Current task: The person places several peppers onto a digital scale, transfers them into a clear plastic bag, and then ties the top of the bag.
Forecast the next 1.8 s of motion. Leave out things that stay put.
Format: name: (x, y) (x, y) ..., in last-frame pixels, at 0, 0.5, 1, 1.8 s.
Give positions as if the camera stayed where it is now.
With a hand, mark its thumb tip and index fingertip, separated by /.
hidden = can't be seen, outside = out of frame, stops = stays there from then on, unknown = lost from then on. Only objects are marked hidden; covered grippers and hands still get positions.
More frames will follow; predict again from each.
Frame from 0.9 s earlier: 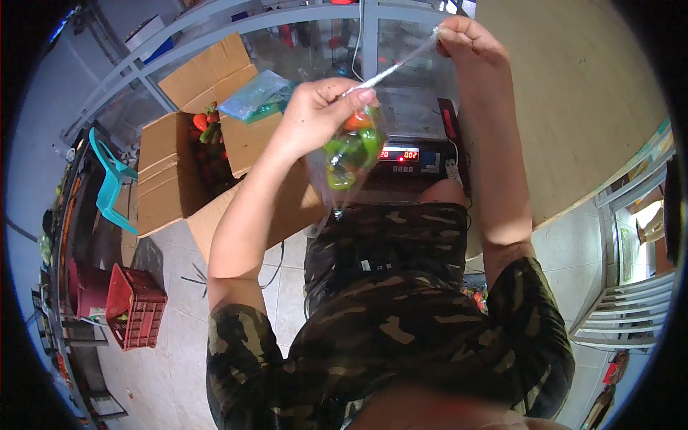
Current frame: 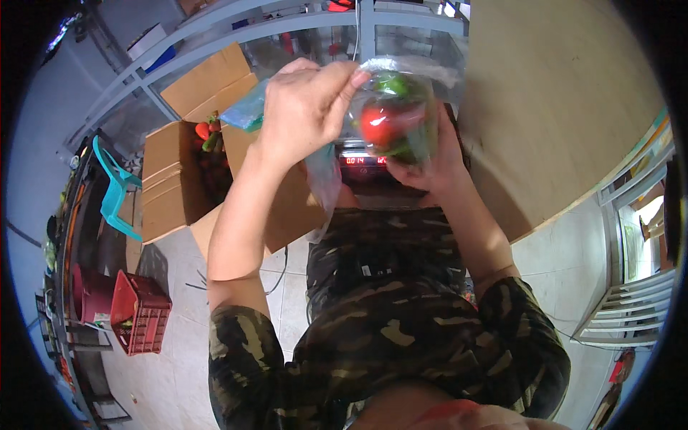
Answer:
clear plastic bag of peppers: (394, 116) (380, 91) (366, 145) (386, 138)
left hand: (361, 79)/(351, 79) (350, 62)/(345, 59) (331, 74)/(342, 97) (429, 100)/(422, 106)
right hand: (435, 94)/(385, 102) (378, 128)/(366, 97) (450, 94)/(454, 70) (443, 128)/(438, 160)

